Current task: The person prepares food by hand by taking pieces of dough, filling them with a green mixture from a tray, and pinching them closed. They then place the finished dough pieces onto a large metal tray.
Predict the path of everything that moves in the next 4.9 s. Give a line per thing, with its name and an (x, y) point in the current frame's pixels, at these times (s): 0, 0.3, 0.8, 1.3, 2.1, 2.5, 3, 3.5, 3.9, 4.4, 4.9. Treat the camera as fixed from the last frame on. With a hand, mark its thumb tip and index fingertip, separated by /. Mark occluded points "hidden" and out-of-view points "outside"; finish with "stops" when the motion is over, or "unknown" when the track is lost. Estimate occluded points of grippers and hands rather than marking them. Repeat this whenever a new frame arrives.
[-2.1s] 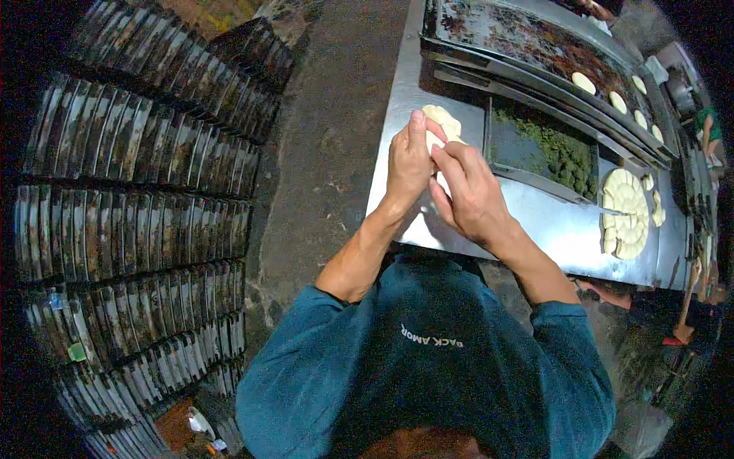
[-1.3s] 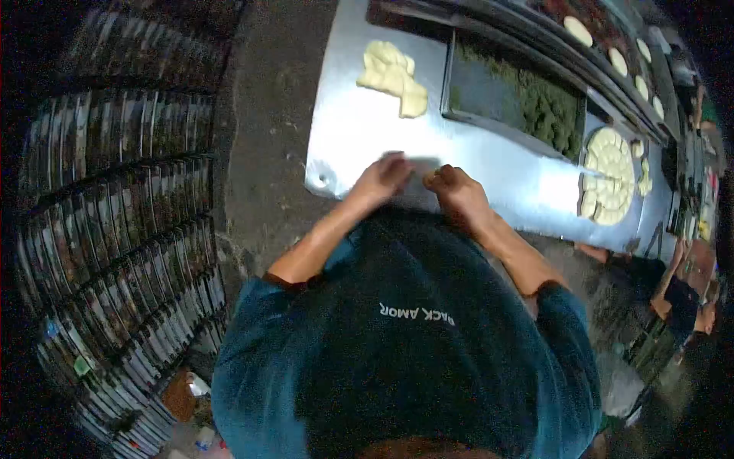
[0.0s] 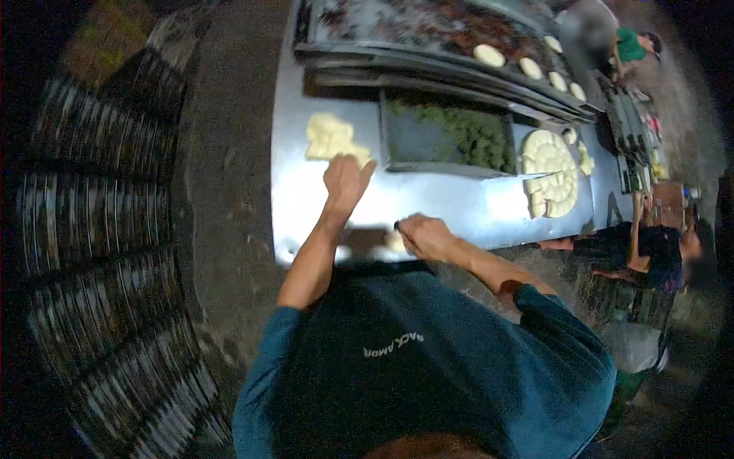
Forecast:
pale dough piece: (397, 241) (454, 107) (430, 39) stops
pale dough piece: (359, 155) (348, 210) (357, 176) (410, 200) (406, 151) (414, 156) (364, 209) (361, 186) (368, 186) (398, 247) (393, 239)
pale dough piece: hidden hidden hidden hidden hidden hidden hidden hidden hidden (318, 155) (305, 223)
green filling ball: hidden hidden hidden hidden (467, 127) (406, 156) hidden hidden hidden hidden hidden
left hand: (373, 164)/(353, 167) (340, 211)/(331, 212) (349, 176)/(344, 168) (371, 167)/(380, 174) (389, 147)/(394, 144) (406, 153)/(409, 144) (346, 205)/(348, 180) (333, 159)/(360, 164) (354, 171)/(378, 184) (323, 157)/(314, 158) (306, 234)/(306, 226)
right hand: (407, 243)/(405, 231) (475, 105)/(471, 88) (398, 106)/(395, 91) (432, 147)/(415, 173) (460, 129)/(461, 117) (417, 142)/(411, 133) (383, 212)/(374, 196) (369, 199)/(370, 188) (380, 212)/(372, 199) (397, 222)/(390, 205) (391, 242)/(393, 224)

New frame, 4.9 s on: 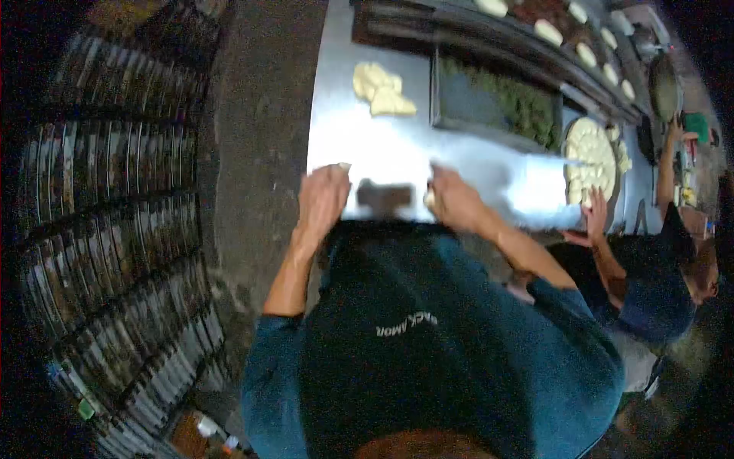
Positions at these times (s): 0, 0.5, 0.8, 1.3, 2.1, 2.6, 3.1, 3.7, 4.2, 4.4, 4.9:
pale dough piece: (431, 199) outside outside stops
pale dough piece: (343, 169) (361, 179) (374, 121) (466, 148) (452, 106) (469, 118) (435, 179) (438, 124) (421, 199) (423, 205) (424, 206)
green filling ball: hidden hidden hidden hidden (521, 102) (467, 116) hidden hidden hidden hidden hidden
left hand: (343, 181)/(344, 172) (357, 174)/(346, 167) (365, 119)/(367, 111) (445, 110)/(450, 130) (448, 104)/(448, 100) (472, 118)/(473, 107) (420, 156)/(429, 133) (417, 96)/(439, 116) (413, 185)/(400, 176) (335, 190)/(338, 185) (342, 110)/(335, 106)
right hand: (430, 201)/(434, 183) outside (409, 15)/(403, 8) (485, 104)/(468, 130) (517, 101)/(516, 92) (479, 104)/(473, 102) (448, 175)/(445, 148) (446, 124)/(449, 108) (432, 208)/(428, 201) (429, 210)/(428, 200) (389, 180)/(389, 151)

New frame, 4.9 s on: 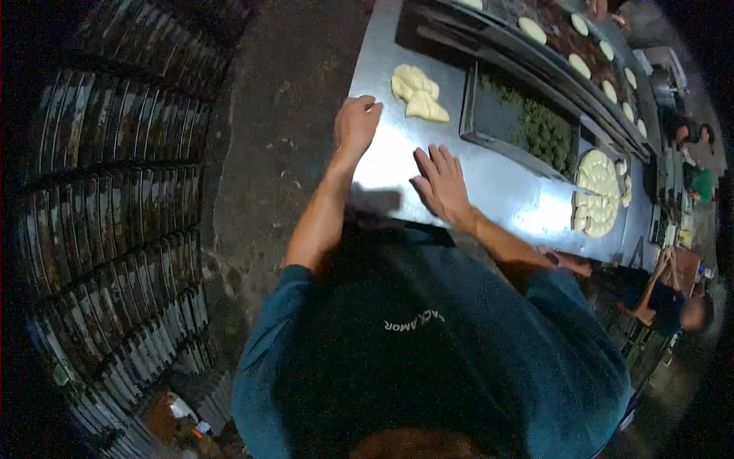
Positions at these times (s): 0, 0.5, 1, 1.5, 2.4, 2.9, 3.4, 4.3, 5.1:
pale dough piece: (446, 210) (447, 212) outside outside stops
pale dough piece: hidden hidden hidden hidden hidden hidden (519, 170) (454, 132) (490, 116)
pale dough piece: hidden hidden hidden hidden (460, 146) (434, 154) (412, 124) (406, 126) (406, 126)
lump of pale dough pieces: (417, 94) (399, 113) (406, 117) (379, 122) (417, 99) stops
left hand: (380, 105)/(372, 100) (361, 141)/(355, 131) (390, 125)/(378, 105) (372, 116)/(366, 104) (398, 93)/(387, 76) (427, 129)/(433, 122) (426, 132)/(422, 116) (442, 127)/(449, 129) (485, 114)/(494, 113)
right hand: (416, 181)/(420, 152) (455, 214)/(457, 203) outside (404, 120)/(395, 97) (488, 120)/(481, 111) (466, 104)/(469, 81) (516, 176)/(520, 164) (451, 169)/(451, 147) (496, 131)/(501, 114)

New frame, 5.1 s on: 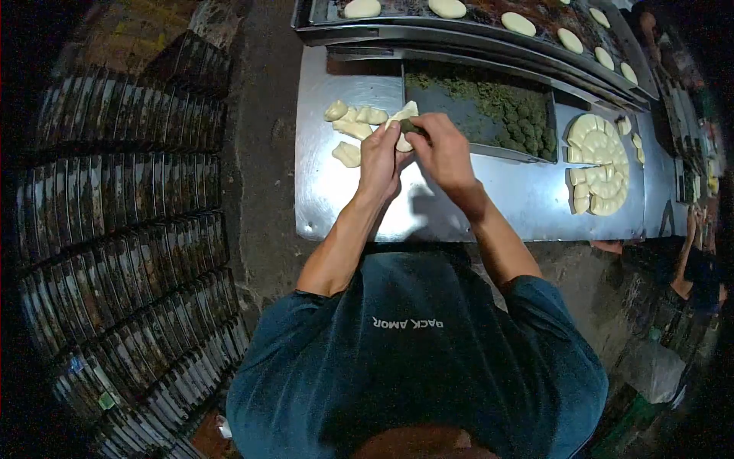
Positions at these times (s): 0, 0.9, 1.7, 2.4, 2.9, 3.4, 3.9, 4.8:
pale dough piece: (403, 125) (388, 148) (362, 140) (401, 220) (401, 217) (401, 214) outside outside
pale dough piece: (346, 154) (346, 154) (346, 154) (346, 154) (346, 154) (351, 167) (323, 204) (361, 183)
left hand: (395, 125)/(409, 119) (380, 172)/(376, 137) (328, 116)/(365, 127) (299, 199)/(291, 188) (278, 205)/(280, 197) (350, 164)/(347, 154) (319, 198)/(320, 192) (340, 126)/(347, 131)
right hand: (412, 139)/(415, 118) (387, 186)/(373, 165) (367, 142)/(366, 124) (406, 227)/(403, 222) (367, 189)/(364, 165) (395, 213)/(400, 195) outside (347, 127)/(355, 141)

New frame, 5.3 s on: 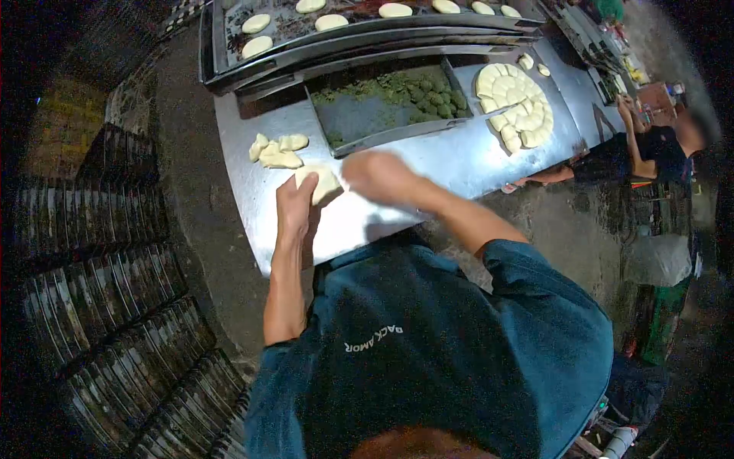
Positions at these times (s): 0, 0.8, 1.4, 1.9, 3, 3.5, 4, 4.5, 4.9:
pale dough piece: (319, 182) (338, 136) (271, 217) (273, 172) hidden (347, 229) outside outside outside
pale dough piece: (258, 147) (258, 147) (258, 147) (258, 147) (246, 149) (267, 226) (288, 213) (268, 137) (307, 172)
left hand: (317, 175)/(321, 170) (331, 134)/(339, 126) (256, 213)/(260, 191) (232, 164)/(272, 152) (241, 153)/(235, 154) (259, 231)/(265, 220) (278, 205)/(278, 203) (257, 136)/(262, 132) (269, 159)/(288, 153)
right hand: (358, 170)/(355, 164) (350, 122)/(347, 113) (289, 207)/(271, 189) (283, 172)/(275, 154) (309, 222)/(296, 198) (342, 231)/(340, 210) outside (265, 128)/(266, 119) (312, 114)/(316, 142)

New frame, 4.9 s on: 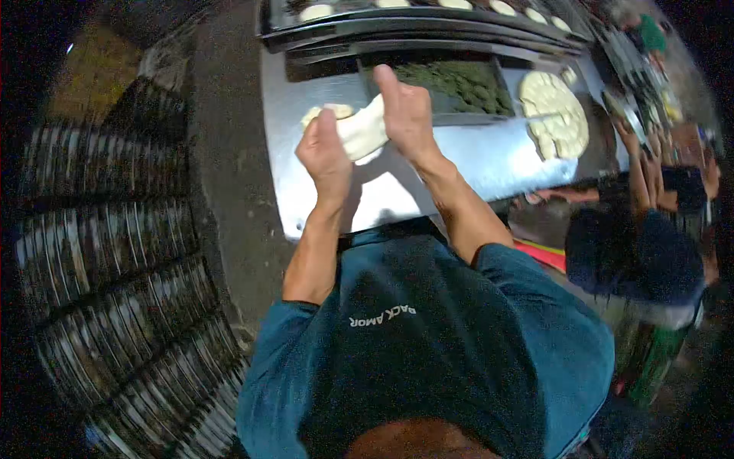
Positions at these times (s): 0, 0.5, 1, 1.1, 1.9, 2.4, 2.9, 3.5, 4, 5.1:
pale dough piece: (361, 132) (368, 126) (407, 85) (399, 93) (283, 145) (324, 127) (378, 199) (387, 193) (395, 188) outside
lump of pale dough pieces: (325, 114) (325, 114) (325, 114) (325, 114) (325, 114) (325, 114) (325, 114) (325, 114) (325, 114) (335, 81)
green filling ball: hidden (480, 84) (411, 87) (398, 101) hidden hidden hidden hidden hidden hidden
left hand: (326, 113)/(344, 111) (366, 134)/(360, 124) (402, 88)/(408, 84) (401, 99)/(401, 91) (278, 118)/(315, 130) (315, 110)/(341, 113) (325, 201)/(327, 191) (274, 190)/(275, 185) (348, 122)/(342, 121) (317, 77)/(319, 81)
right hand: (376, 77)/(373, 106) (474, 96)/(476, 87) (418, 91)/(417, 74) (408, 89)/(402, 83) (317, 153)/(301, 134) (342, 128)/(336, 117) (399, 203)/(397, 202) (353, 189)/(344, 162) (402, 191)/(404, 182) (333, 80)/(337, 87)

